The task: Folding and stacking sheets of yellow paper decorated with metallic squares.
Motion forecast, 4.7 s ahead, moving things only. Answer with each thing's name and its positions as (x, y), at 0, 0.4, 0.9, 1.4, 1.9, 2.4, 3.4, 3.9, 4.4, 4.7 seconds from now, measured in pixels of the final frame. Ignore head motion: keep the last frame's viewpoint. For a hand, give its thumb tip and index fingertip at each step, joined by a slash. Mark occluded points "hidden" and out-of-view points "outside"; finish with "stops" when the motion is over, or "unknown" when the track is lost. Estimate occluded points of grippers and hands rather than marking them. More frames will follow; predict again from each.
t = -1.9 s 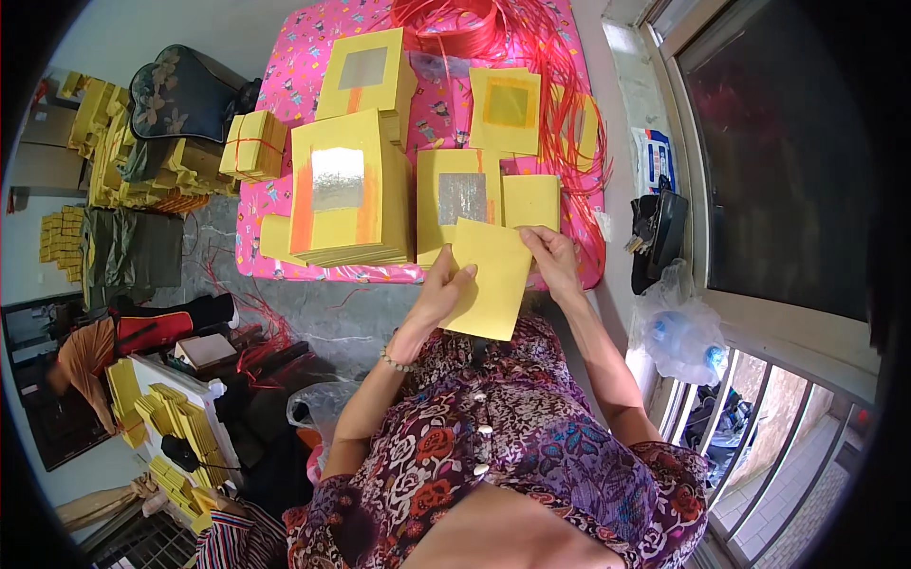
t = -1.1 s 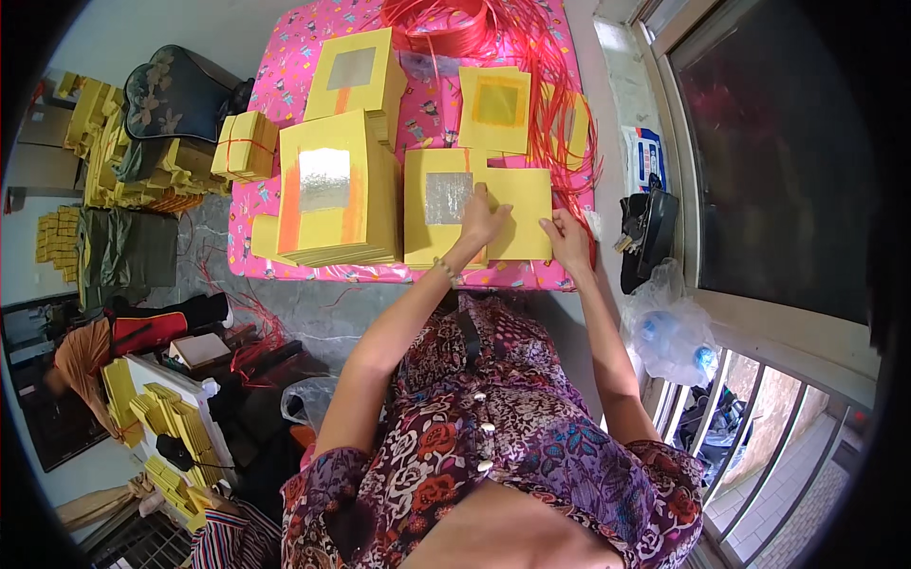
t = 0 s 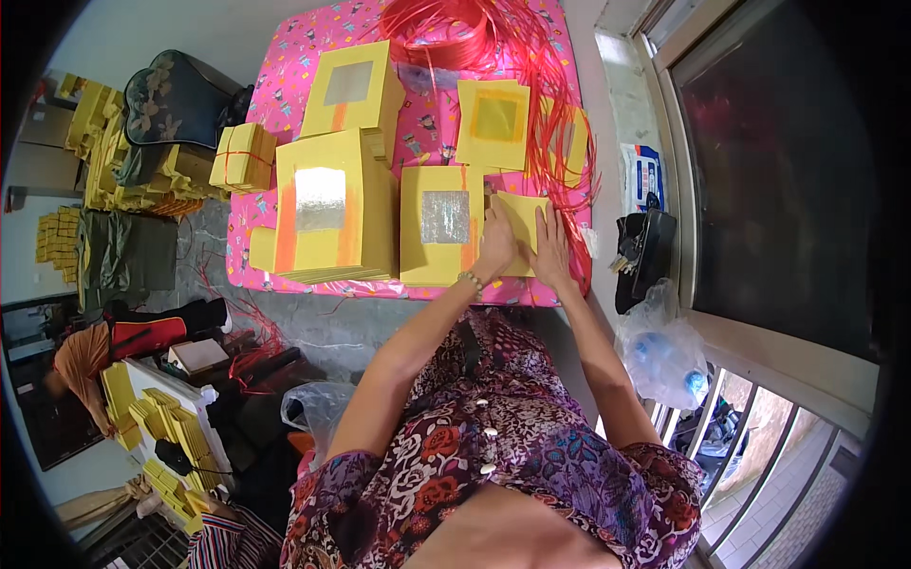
yellow paper with silver square: (320, 201) (320, 201) (320, 201) (320, 201) (320, 201) (320, 201) (319, 202) (316, 200) (306, 186) (310, 209)
left hand: (510, 236)/(493, 205) (511, 268)/(513, 237) (507, 262)/(508, 233) (480, 287)/(481, 264) (340, 279)/(328, 258) (316, 284)/(304, 247) (308, 278)/(297, 247) (306, 273)/(294, 245) (297, 245)/(296, 220) (285, 234)/(295, 213)
right hand: (522, 242)/(541, 207) (522, 244)/(541, 209) (525, 240)/(540, 204) (507, 216)/(510, 195) (383, 269)/(380, 244) (361, 267)/(366, 252) (360, 246)/(371, 247) (355, 243)/(367, 245) (331, 229)/(351, 170) (320, 224)/(345, 154)

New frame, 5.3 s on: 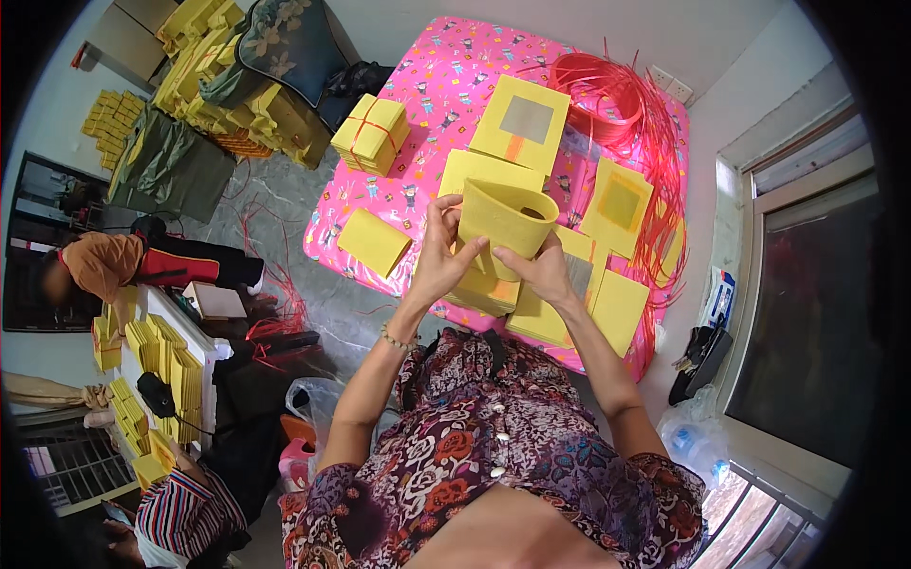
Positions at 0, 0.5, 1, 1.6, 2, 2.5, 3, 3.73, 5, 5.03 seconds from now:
yellow paper with silver square: (505, 225) (505, 220) (503, 220) (500, 225) (496, 227) (474, 255) (429, 239) (364, 229) (360, 245) (361, 245)
left hand: (485, 238)/(470, 204) (490, 206)/(494, 191) (490, 212)/(490, 189) (491, 227)/(481, 188) (485, 232)/(464, 188) (462, 250)/(452, 208) (416, 233)/(411, 206) (358, 235)/(345, 210) (354, 251)/(346, 245) (354, 250)/(346, 245)
right hand: (498, 252)/(510, 213) (512, 212)/(513, 196) (511, 216)/(509, 198) (503, 233)/(507, 199) (514, 213)/(509, 196) (514, 195)/(504, 202) (456, 227)/(450, 239) (409, 242)/(412, 250) (515, 237)/(516, 227) (515, 239)/(516, 228)

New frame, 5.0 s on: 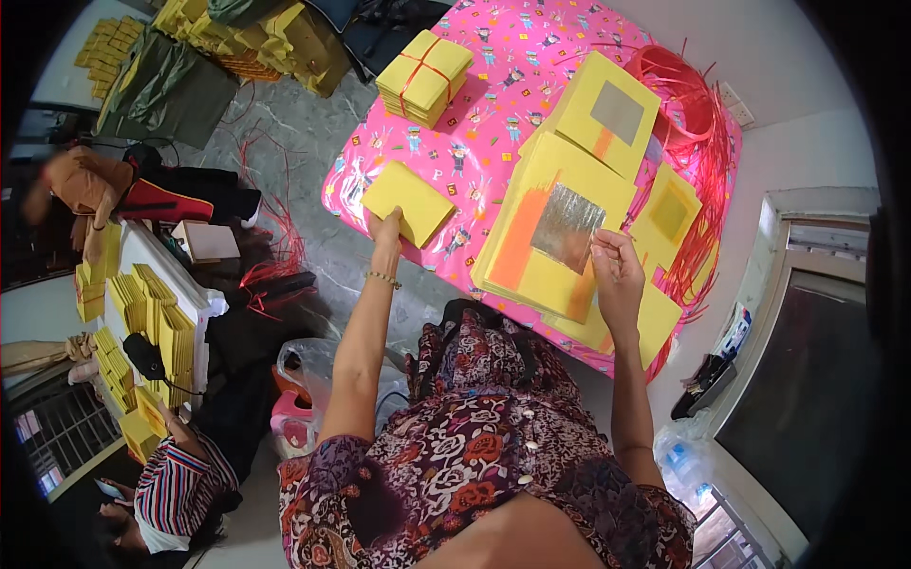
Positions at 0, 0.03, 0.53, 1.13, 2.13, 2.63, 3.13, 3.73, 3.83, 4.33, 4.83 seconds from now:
yellow paper with silver square: (562, 228) (562, 228) (562, 228) (562, 228) (571, 226) (572, 226) (572, 224) (575, 189) stops
left hand: (399, 205)/(389, 197) (399, 205)/(389, 197) (400, 208)/(366, 203) (473, 233)/(471, 214) (499, 268)/(499, 245) (498, 270)/(499, 246) (494, 275)/(497, 247) (563, 248)/(588, 212) stops
right hand: (598, 249)/(599, 236) (597, 250)/(598, 237) (598, 261)/(599, 248) (556, 308)/(563, 292) (561, 278)/(561, 276) (559, 278)/(561, 276) (559, 277)/(560, 277) (601, 168)/(603, 172) (597, 164)/(603, 166) (571, 159)/(571, 148) (572, 158)/(572, 147)

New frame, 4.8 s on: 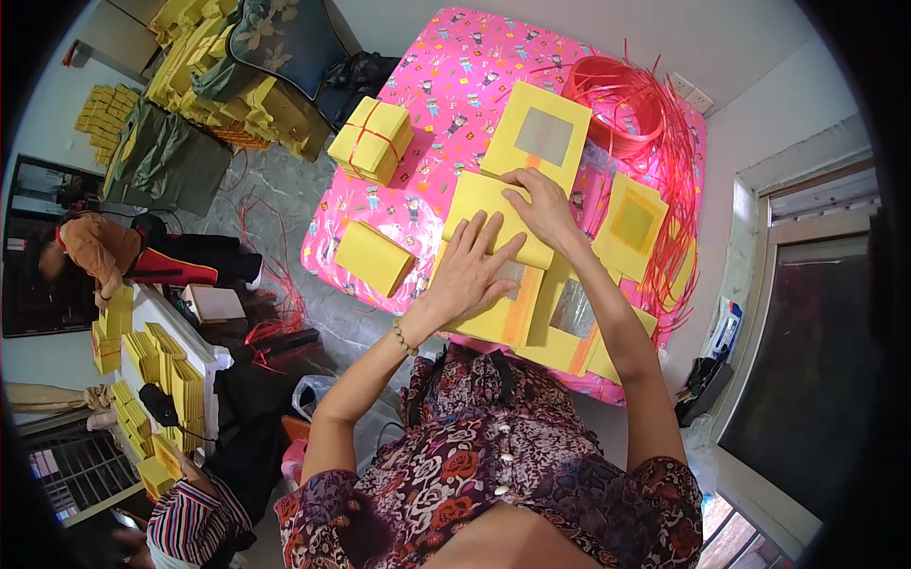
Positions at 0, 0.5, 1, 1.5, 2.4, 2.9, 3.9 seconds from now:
left hand: (511, 283)/(522, 235) (510, 283)/(523, 234) (512, 284)/(521, 236) (510, 283)/(516, 239) (503, 286)/(496, 238) (497, 297)/(484, 249) (495, 294)/(482, 246)
right hand: (508, 191)/(509, 180) (508, 193)/(509, 179) (506, 194)/(507, 180) (519, 244)/(527, 240) (516, 254)/(526, 251) (512, 255)/(523, 252) (525, 266)/(530, 251)

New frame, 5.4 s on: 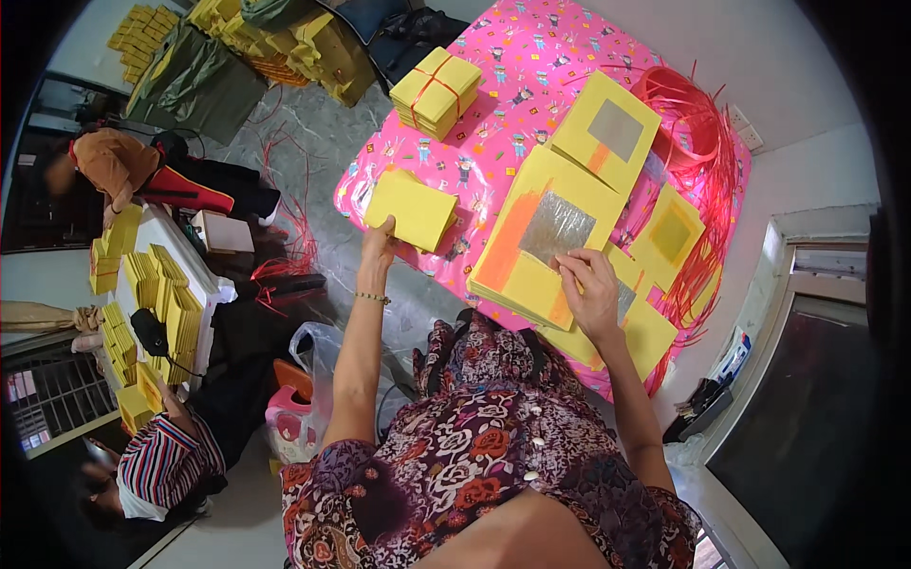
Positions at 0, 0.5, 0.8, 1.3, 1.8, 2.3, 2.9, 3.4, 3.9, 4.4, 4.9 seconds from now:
yellow paper with silver square: (411, 210) (411, 210) (411, 210) (405, 213) (461, 229) (487, 243) (488, 240) (538, 254) (521, 242) (416, 217) (432, 214)
yellow paper with silver square: (410, 211) (496, 213) (560, 210) (567, 220) (534, 213) (521, 248) hidden hidden hidden hidden hidden
small stack of folded yellow papers: (414, 216) (414, 216) (414, 216) (405, 215) (463, 231) (489, 243) (490, 240) (540, 244) (522, 235) (418, 220) (434, 217)
left hand: (391, 211)/(391, 206) (476, 178)/(485, 153) (430, 201)/(449, 181) (410, 209)/(417, 199) (441, 209)/(449, 172) (473, 223)/(470, 179) (471, 218)/(471, 186) (510, 255)/(489, 190) (493, 233)/(465, 182) (402, 210)/(394, 203) (418, 211)/(383, 226)
right hand: (565, 271)/(565, 259) (515, 224)/(513, 204) (573, 222)/(567, 209) (587, 230)/(584, 212) (541, 219)/(533, 206) (515, 244)/(505, 229) (516, 243)/(510, 234) (531, 266)/(535, 238) (531, 263)/(542, 230) (564, 279)/(570, 258) (544, 323)/(556, 295)

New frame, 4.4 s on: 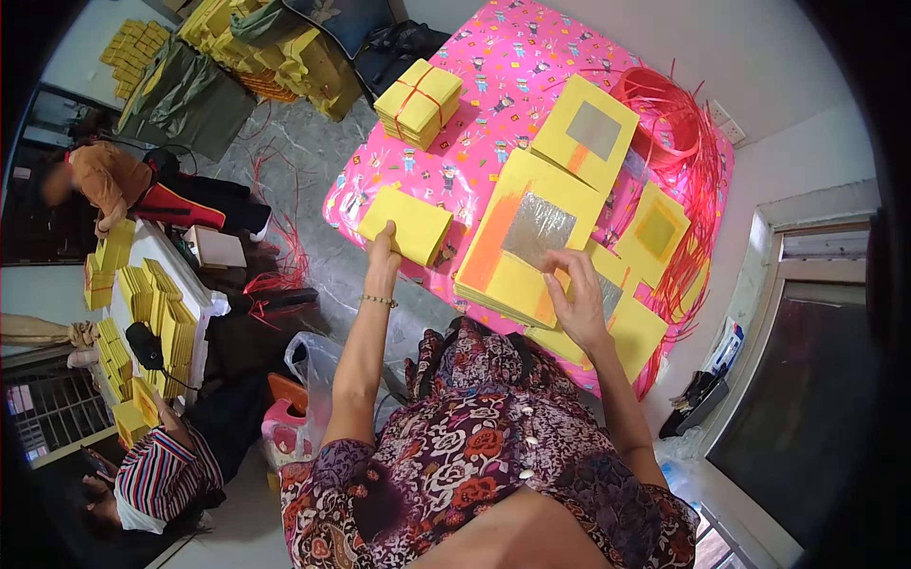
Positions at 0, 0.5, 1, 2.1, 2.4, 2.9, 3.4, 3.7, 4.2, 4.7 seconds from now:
yellow paper with silver square: (406, 223) (422, 221) (456, 238) stops
small stack of folded yellow papers: (407, 226) (423, 224) (455, 241) stops
yellow paper with silver square: (535, 232) (535, 232) (535, 232) (537, 232) (538, 230) (543, 213) (515, 229) (520, 232) (528, 243) (553, 254)
left hand: (392, 218)/(384, 212) (408, 219)/(374, 235) (474, 289)/(482, 259) (479, 294)/(482, 268) (487, 288)/(500, 262) (472, 238)/(478, 228) (454, 228)/(457, 211) (464, 233)/(454, 203) (476, 228)/(474, 201) (546, 250)/(549, 221)
right hand: (551, 277)/(555, 256) (532, 320)/(543, 293) (535, 312)/(540, 297) (537, 298)/(539, 293) (539, 298)/(542, 294) (624, 237)/(619, 209) (610, 207)/(598, 184) (597, 216)/(587, 202) (606, 213)/(582, 198) (568, 226)/(551, 209)

